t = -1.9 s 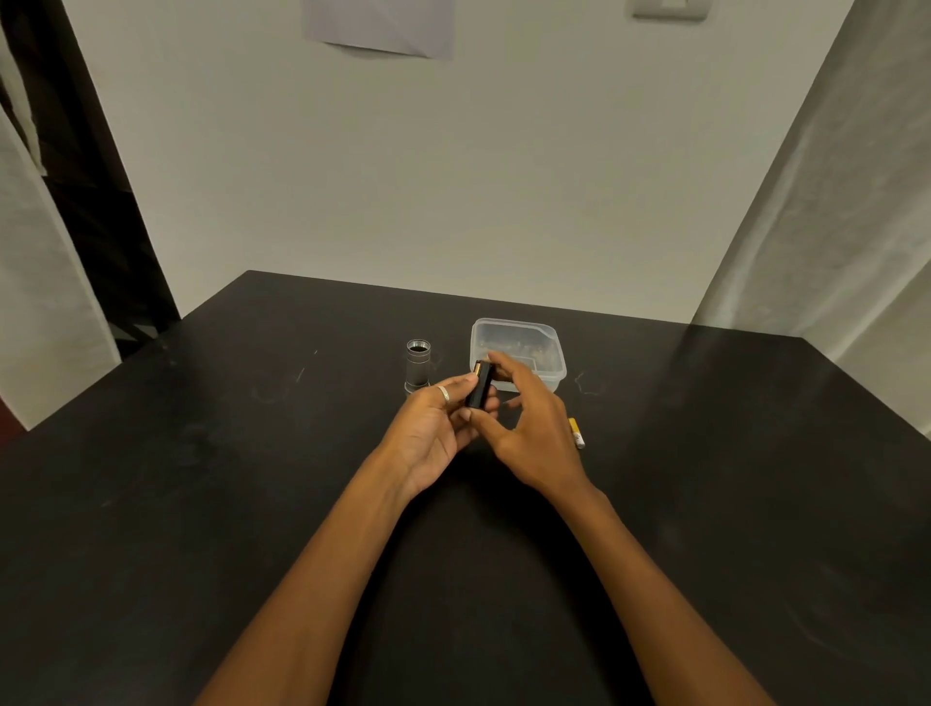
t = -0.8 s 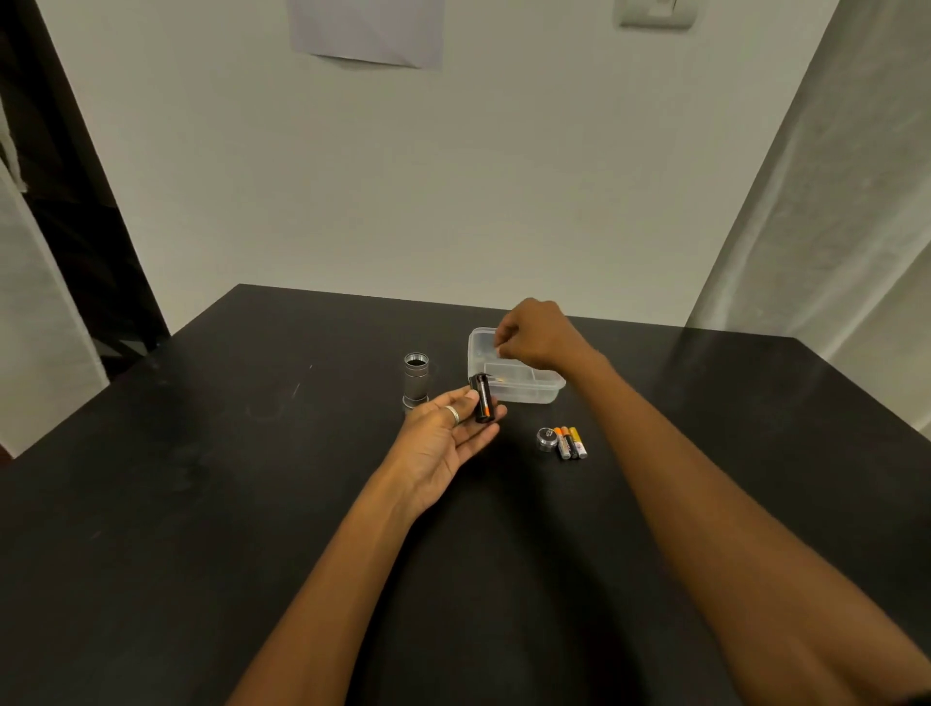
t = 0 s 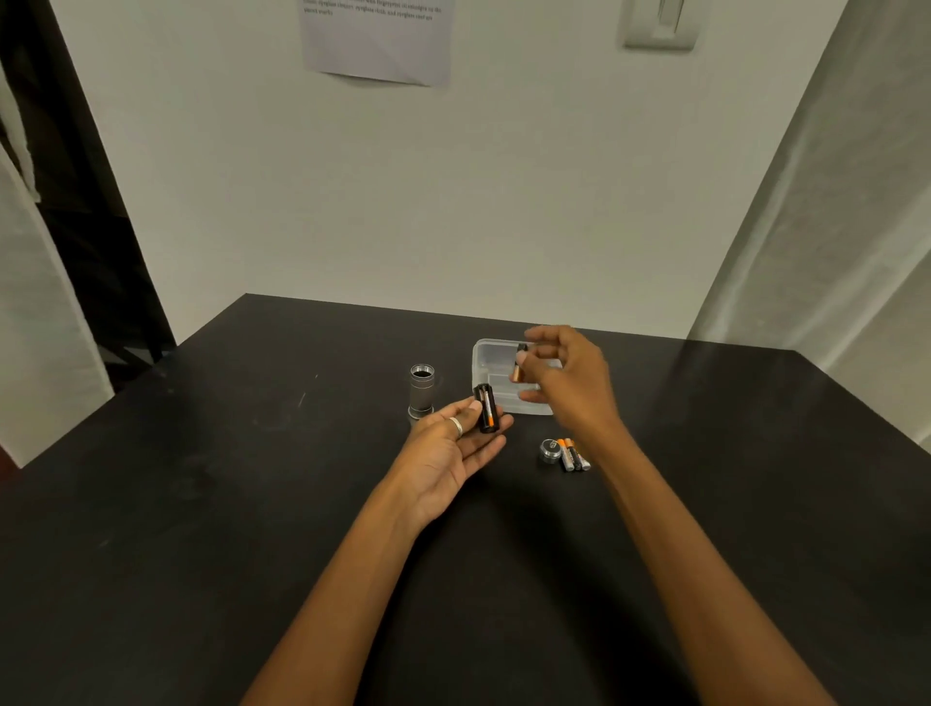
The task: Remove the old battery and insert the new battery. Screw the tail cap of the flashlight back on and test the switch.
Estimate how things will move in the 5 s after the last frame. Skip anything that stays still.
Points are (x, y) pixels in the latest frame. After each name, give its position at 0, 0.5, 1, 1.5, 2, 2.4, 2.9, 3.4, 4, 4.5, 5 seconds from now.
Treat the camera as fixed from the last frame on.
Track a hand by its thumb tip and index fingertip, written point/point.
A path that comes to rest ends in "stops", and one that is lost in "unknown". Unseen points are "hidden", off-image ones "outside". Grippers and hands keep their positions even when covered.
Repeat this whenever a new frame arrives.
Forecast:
black cylindrical battery holder: (487, 409) (486, 409) (481, 409) (497, 407) (501, 408) (511, 405) (518, 405) (544, 391) (517, 399) hidden hidden
silver flashlight body: (420, 392) (420, 392) (420, 392) (420, 392) (420, 392) (420, 392) (420, 392) (461, 397) (481, 410) stops
black and copper battery: (519, 364) (492, 413) (484, 411) (500, 406) (504, 404) hidden hidden hidden hidden hidden hidden
left hand: (482, 408)/(495, 403) (483, 411)/(489, 398) (478, 411)/(492, 403) (490, 412)/(501, 400) (492, 411)/(498, 398) (480, 399)/(467, 393) (456, 402)/(399, 372) (456, 412)/(446, 387) (471, 429)/(470, 390) stops
right hand: (525, 355)/(527, 335) (501, 410)/(499, 408) (489, 429)/(485, 400) (489, 432)/(502, 386) (496, 420)/(498, 392) (508, 420)/(518, 385) (520, 407)/(529, 380) (553, 393)/(541, 387) (523, 403)/(532, 385) (557, 392)/(555, 381) (546, 450)/(550, 424)

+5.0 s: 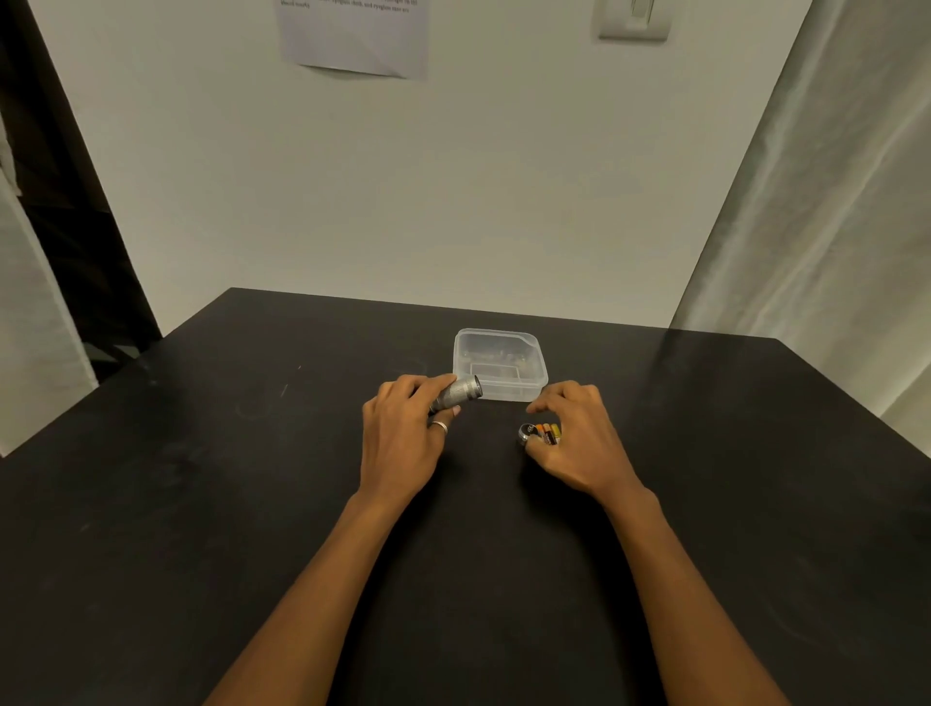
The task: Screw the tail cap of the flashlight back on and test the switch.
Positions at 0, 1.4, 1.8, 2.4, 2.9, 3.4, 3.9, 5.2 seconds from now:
silver flashlight tail cap: (527, 434) (493, 403) stops
right hand: (524, 434)/(528, 409) (496, 416)/(492, 384) (495, 416)/(492, 385) (494, 417)/(491, 387) (492, 424)/(490, 392) (495, 393)/(491, 411) (504, 388)/(496, 394) (497, 398)/(494, 396)

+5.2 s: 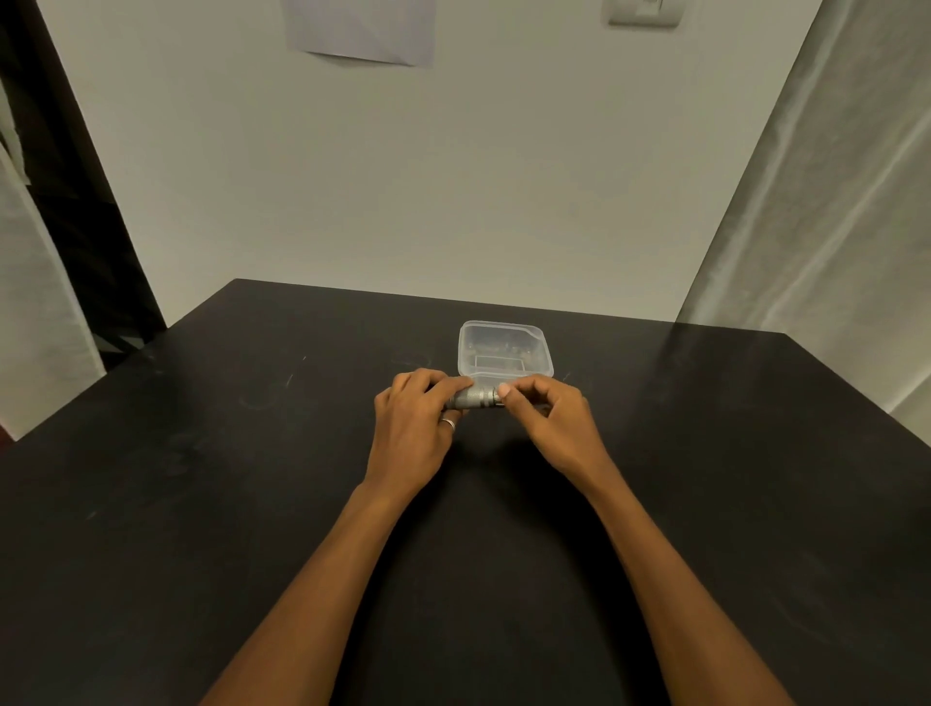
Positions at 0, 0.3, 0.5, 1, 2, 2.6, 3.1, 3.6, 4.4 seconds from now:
right hand: (502, 390)/(500, 388) (501, 390)/(497, 399) (493, 404)/(496, 385) (499, 392)/(497, 404) (494, 403)/(498, 390) (502, 389)/(500, 412) (496, 400)/(496, 394) (495, 394)/(495, 403) (498, 388)/(501, 419)

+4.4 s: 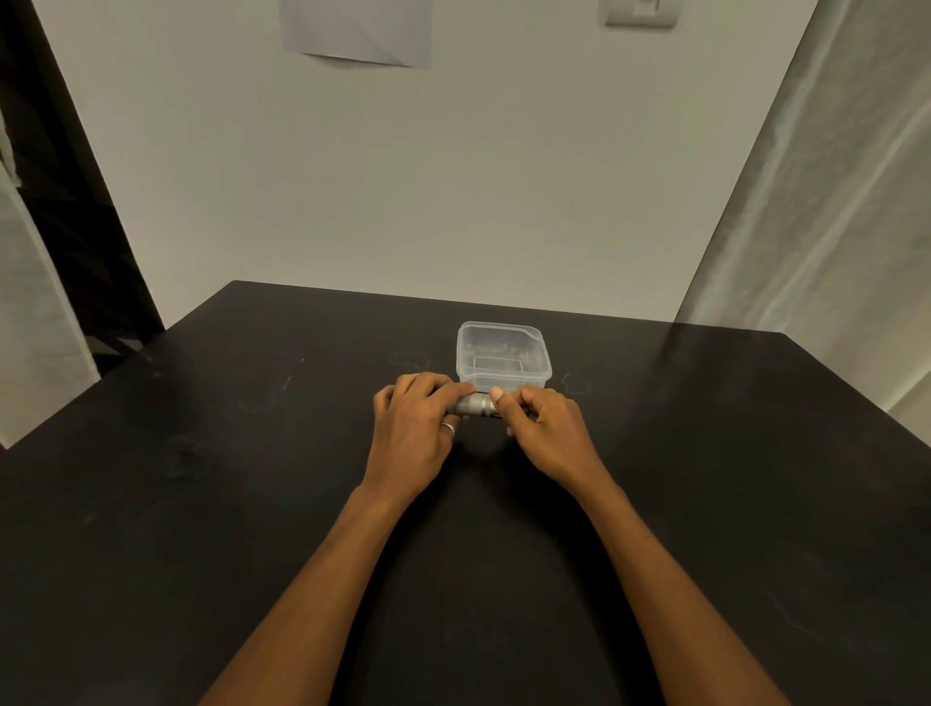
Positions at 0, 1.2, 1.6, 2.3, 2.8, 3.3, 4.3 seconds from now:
silver flashlight body: (465, 405) (430, 382) (436, 385) (446, 381) (445, 380) (442, 387) (445, 388)
silver flashlight tail cap: (493, 405) (443, 415) stops
left hand: (451, 421)/(467, 384) (429, 361)/(434, 364) (440, 367)/(444, 370) (452, 358)/(461, 373) (449, 363)/(458, 369) (449, 368)/(455, 378) (450, 369)/(459, 379)
right hand: (497, 390)/(500, 421) (451, 423)/(446, 390) (447, 432)/(443, 388) (445, 422)/(448, 374) (438, 434)/(440, 385) (438, 430)/(439, 394) (443, 430)/(445, 398)

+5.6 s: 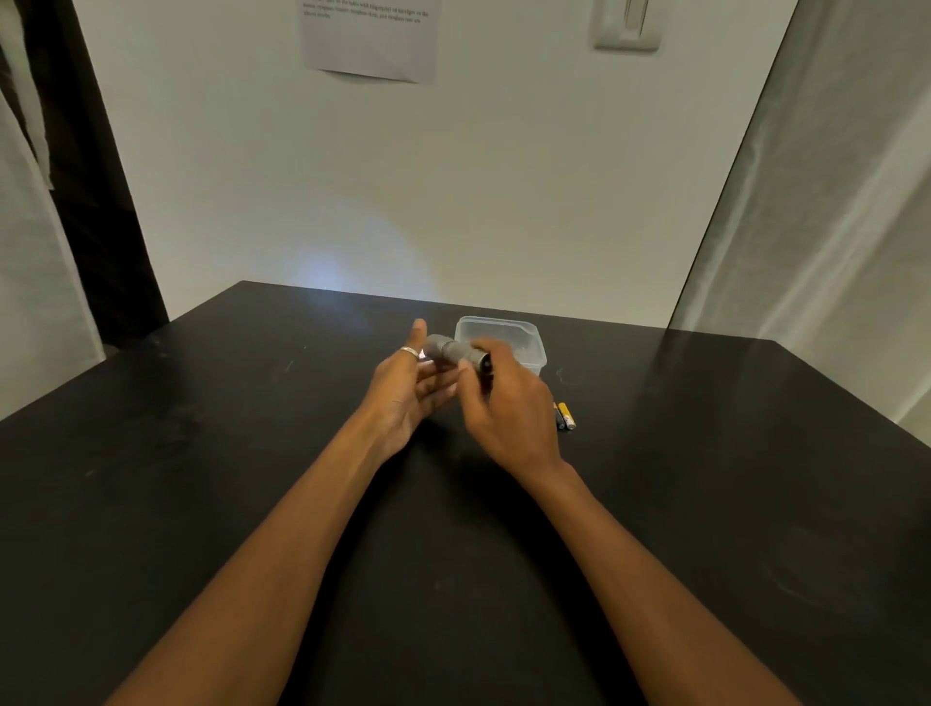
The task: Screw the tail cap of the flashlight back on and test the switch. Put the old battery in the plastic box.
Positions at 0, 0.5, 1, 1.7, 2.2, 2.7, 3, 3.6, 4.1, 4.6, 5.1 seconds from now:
silver flashlight body: (455, 352) (488, 376) (512, 368) (483, 357) (486, 358) (489, 360) (474, 354) (399, 295) (380, 305) stops
silver flashlight tail cap: (483, 362) hidden hidden (532, 346) (527, 352) (527, 338) (478, 320) (399, 272) (380, 283) stops
left hand: (425, 322)/(452, 351) (354, 308)/(428, 321) (355, 306)/(429, 317) (456, 357)/(457, 353) (460, 364)/(455, 352) (476, 379)/(466, 362) (483, 395)/(482, 369) (394, 329)/(394, 312) (375, 331)/(376, 318) (415, 345)/(393, 322) (481, 379)/(469, 340)
right hand: (468, 363)/(472, 346) (533, 357)/(522, 375) (559, 355)/(544, 369) (514, 344)/(529, 327) (523, 348)/(532, 347) (519, 341)/(537, 334) (474, 351)/(485, 330) (396, 313)/(404, 300) (381, 321)/(384, 309) (429, 329)/(426, 331) (528, 414)/(534, 409)

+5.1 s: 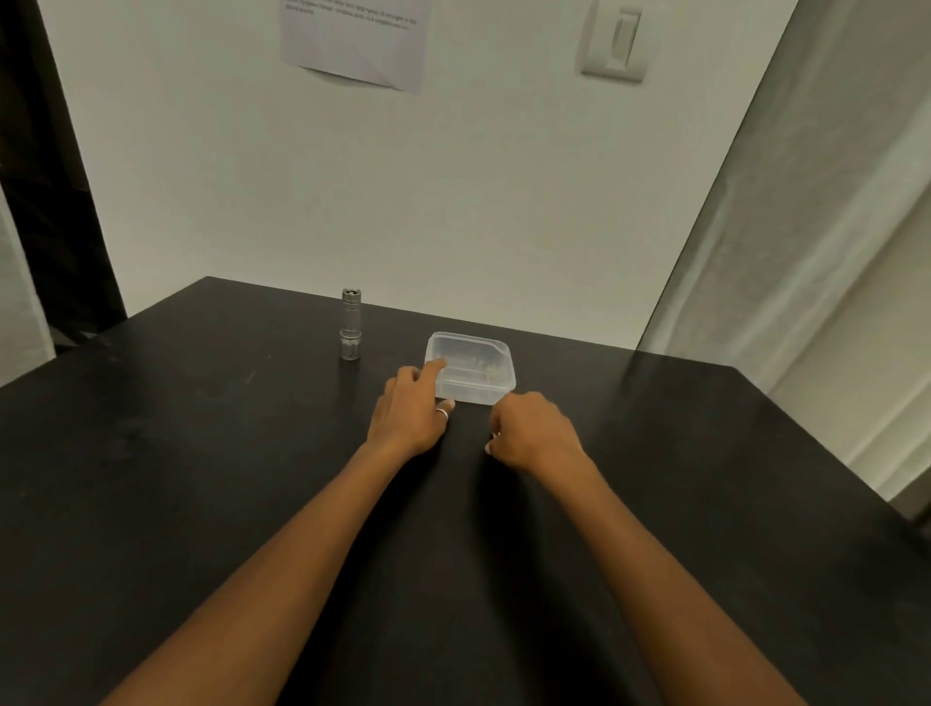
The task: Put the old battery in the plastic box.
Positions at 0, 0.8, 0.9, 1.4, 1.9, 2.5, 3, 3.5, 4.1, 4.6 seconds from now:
black and copper battery: (522, 442) (522, 442) (522, 442) (522, 442) (519, 445) (456, 365) stops
yellow and white battery: (535, 442) (535, 442) (535, 442) (535, 442) (535, 442) (535, 442) (535, 442) (544, 443) (464, 352) (457, 374)
left hand: (450, 400)/(440, 359) (426, 399)/(438, 367) (426, 398)/(437, 367) (433, 387)/(438, 368) (435, 387)/(438, 367) (431, 401)/(437, 367) (430, 396)/(437, 367) (433, 389)/(440, 368) stops
right hand: (494, 440)/(501, 434) (465, 359)/(463, 355) (472, 356)/(464, 353) (523, 417)/(530, 413) (506, 430)/(517, 420) (458, 362)/(452, 359) (479, 353)/(464, 353) (533, 431)/(545, 432) (472, 354)/(459, 348) (464, 363)/(451, 358)

